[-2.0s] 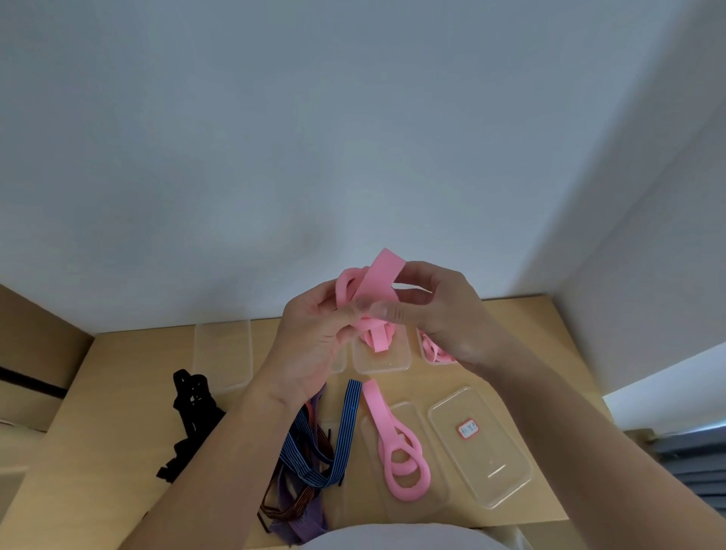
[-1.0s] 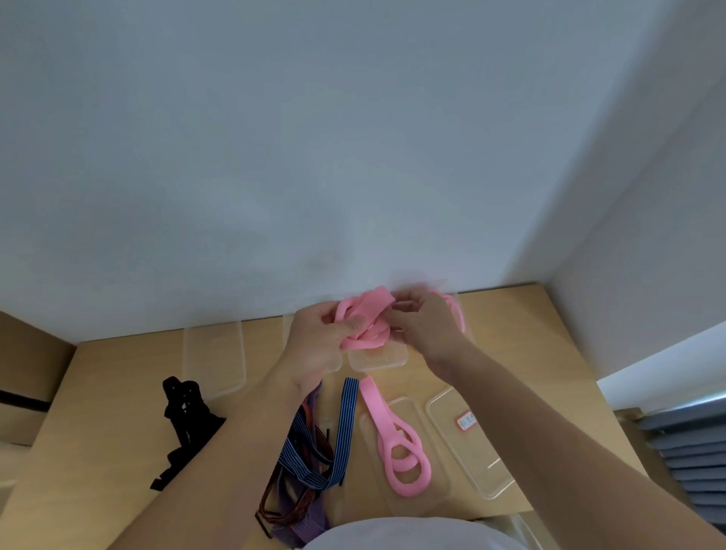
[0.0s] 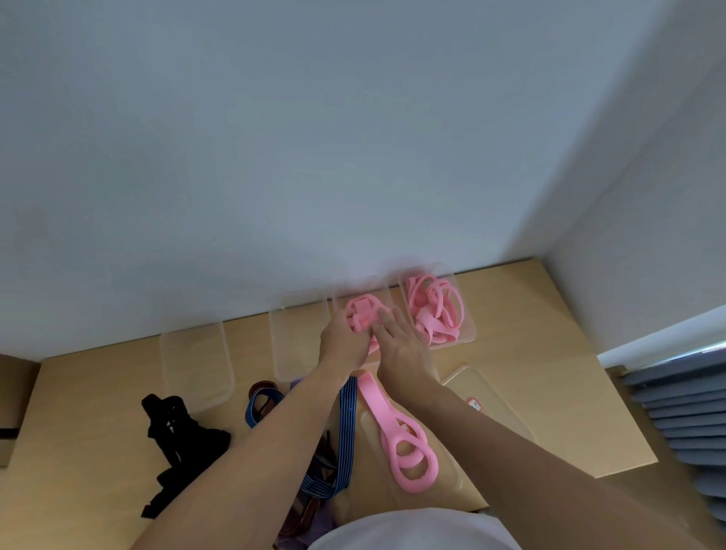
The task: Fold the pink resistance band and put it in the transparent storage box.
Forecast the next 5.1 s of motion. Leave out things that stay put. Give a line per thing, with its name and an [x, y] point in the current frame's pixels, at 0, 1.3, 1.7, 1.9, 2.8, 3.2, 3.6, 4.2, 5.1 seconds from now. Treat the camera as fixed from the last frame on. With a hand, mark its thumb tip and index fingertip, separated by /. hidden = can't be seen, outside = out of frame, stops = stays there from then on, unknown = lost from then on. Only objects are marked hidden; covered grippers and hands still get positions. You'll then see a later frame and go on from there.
pink resistance band: [368, 329] [376, 333] [373, 338] stops
pink resistance band: [399, 434] [399, 434] [399, 434] [399, 434] [399, 434] [401, 434] [396, 432] [398, 406] [420, 337]
left hand: [374, 321]/[362, 310] [357, 326]/[357, 330] [364, 333]/[357, 315] [359, 326]/[351, 314] [391, 440]/[386, 433] [405, 478]/[398, 460] [405, 466]/[403, 459] [396, 408]/[403, 387] [409, 318]/[418, 297]
right hand: [394, 356]/[374, 316] [383, 351]/[380, 357] [396, 346]/[376, 343] [389, 333]/[379, 316] [450, 423]/[444, 402] [446, 457]/[437, 431] [422, 457]/[423, 446] [416, 409]/[398, 391] [450, 317]/[438, 310]

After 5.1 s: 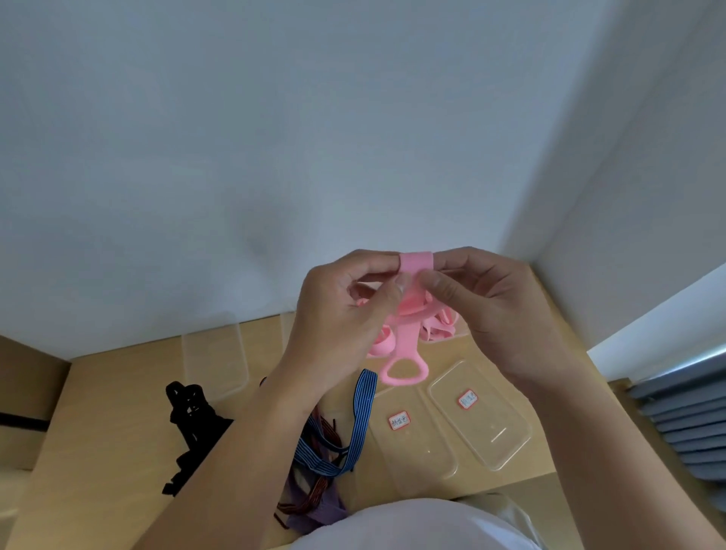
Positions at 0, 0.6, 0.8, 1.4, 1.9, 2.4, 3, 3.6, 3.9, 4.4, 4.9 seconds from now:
pink resistance band: [411, 306] [398, 268] [389, 271] [371, 264] [365, 263] [362, 273] [346, 289] [345, 310] [330, 299] [322, 291] [339, 305]
left hand: [398, 280]/[406, 264] [388, 243]/[388, 227] [377, 232]/[365, 209] [353, 235]/[352, 209] [362, 293]/[358, 246] [361, 302]/[362, 266] [344, 268]/[356, 277] [303, 262]/[347, 275] [329, 292]/[334, 274] [337, 293]/[331, 278] [344, 320]/[339, 321]
right hand: [429, 275]/[420, 271] [411, 238]/[409, 233] [397, 229]/[407, 211] [374, 224]/[366, 224] [364, 197]/[361, 205] [357, 201]/[347, 206] [341, 246]/[323, 242] [358, 313]/[344, 300] [359, 308]/[323, 287] [324, 299]/[336, 301] [345, 274]/[362, 306]

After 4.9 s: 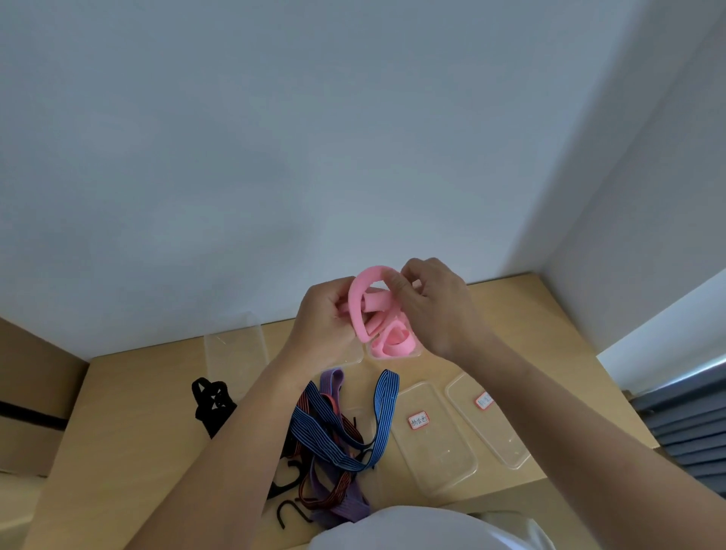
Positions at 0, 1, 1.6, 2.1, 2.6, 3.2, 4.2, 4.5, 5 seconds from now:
pink resistance band: [373, 301] [380, 291] [395, 281] [397, 286] [393, 284] [384, 293] [395, 289] [394, 302] [393, 309]
left hand: [384, 312]/[379, 313] [393, 310]/[394, 280] [399, 261]/[398, 245] [385, 274]/[396, 268] [374, 273]/[385, 262] [388, 288]/[380, 275] [376, 289]/[377, 281] [384, 297]/[382, 293] [377, 303]/[380, 303]
right hand: [388, 268]/[403, 298] [383, 308]/[382, 286] [408, 263]/[404, 268] [414, 256]/[413, 275] [417, 252]/[408, 276] [401, 271]/[400, 277] [406, 283]/[406, 286] [405, 299]/[403, 304] [402, 341]/[398, 336]

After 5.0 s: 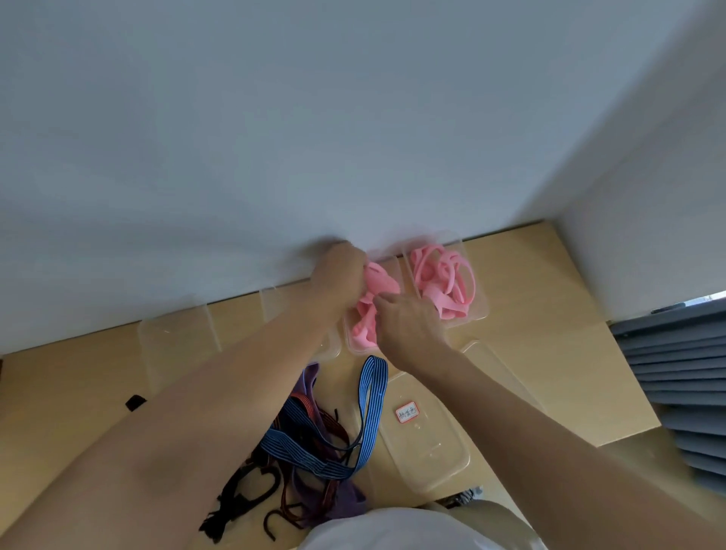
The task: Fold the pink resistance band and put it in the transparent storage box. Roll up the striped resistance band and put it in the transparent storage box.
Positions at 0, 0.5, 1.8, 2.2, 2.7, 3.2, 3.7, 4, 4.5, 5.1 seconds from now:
red and black striped band with hooks: [311, 476] [311, 476] [311, 476] [312, 464] [303, 487] [241, 490] [191, 535] [153, 542] [189, 500] [69, 419]
left hand: [357, 278]/[361, 276] [360, 273]/[361, 259] [298, 541]/[281, 501] [331, 512]/[324, 490] [291, 516]/[297, 520] [226, 526]/[241, 514] outside outside outside outside
right hand: [388, 329]/[383, 323] [378, 323]/[373, 320] [368, 496]/[372, 502] [362, 511]/[347, 509] [341, 465]/[330, 468] [339, 463]/[329, 450] [163, 536]/[188, 540] [162, 488]/[137, 509] [224, 428]/[155, 407] [67, 514]/[22, 495]

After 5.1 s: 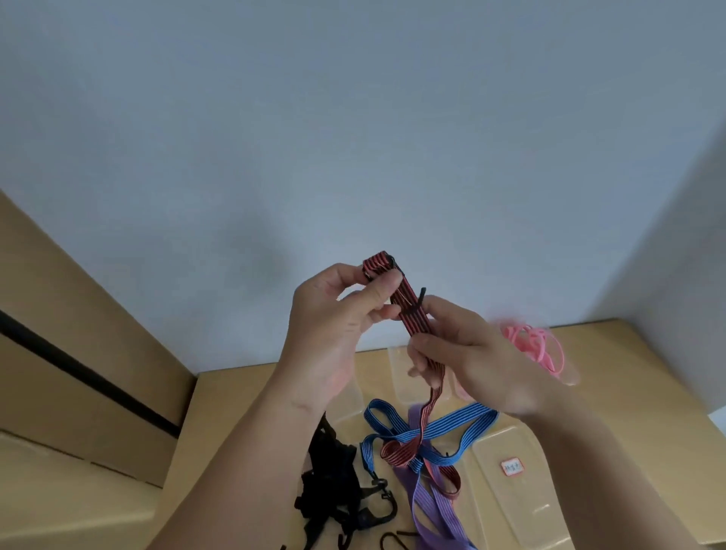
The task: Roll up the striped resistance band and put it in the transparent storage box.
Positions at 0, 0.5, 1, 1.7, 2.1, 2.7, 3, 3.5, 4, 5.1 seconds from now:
red and black striped band with hooks: [408, 306] [427, 282] [427, 268] [425, 288] [439, 277] [462, 267] [461, 286] [440, 283] [450, 284] [430, 270]
left hand: [400, 281]/[385, 289] [413, 261]/[417, 236] [420, 261]/[425, 262] [421, 272]/[411, 264] [423, 257]/[418, 255] [440, 284]/[441, 273] [445, 276]/[451, 268] [414, 258]/[421, 249] [433, 291]/[427, 290] [429, 275]/[406, 265]
right hand: [412, 336]/[395, 328] [440, 286]/[442, 313] [432, 260]/[426, 269] [442, 273]/[421, 300] [451, 286]/[435, 301] [485, 252]/[480, 245] [463, 260]/[467, 265] [452, 277]/[433, 273] [468, 270]/[464, 274] [464, 262]/[438, 261]

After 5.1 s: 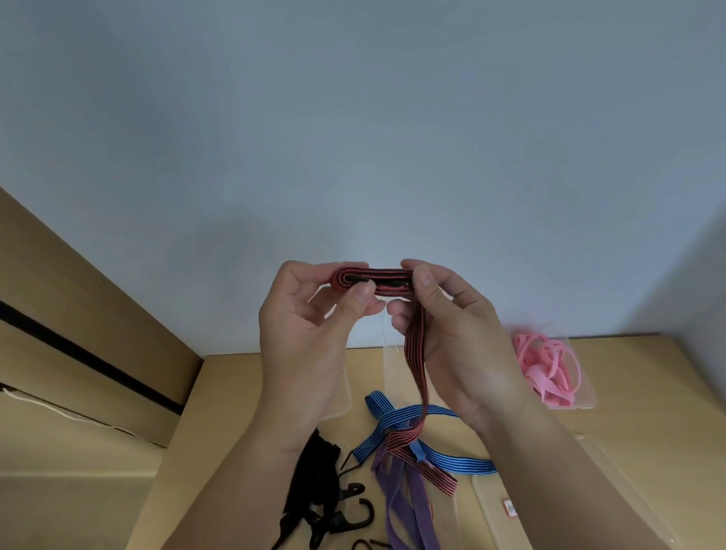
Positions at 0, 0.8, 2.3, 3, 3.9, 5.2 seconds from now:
red and black striped band with hooks: [380, 282] [438, 363] [403, 289] [404, 292] [381, 285] [380, 291]
left hand: [371, 290]/[348, 277] [440, 353]/[429, 321] [387, 299]/[391, 279] [402, 313]/[387, 282] [365, 288]/[373, 275] [345, 298]/[366, 281]
right hand: [418, 276]/[397, 272] [412, 280]/[407, 316] [417, 274]/[397, 320] [409, 284]/[400, 336] [405, 270]/[401, 310] [402, 256]/[392, 313]

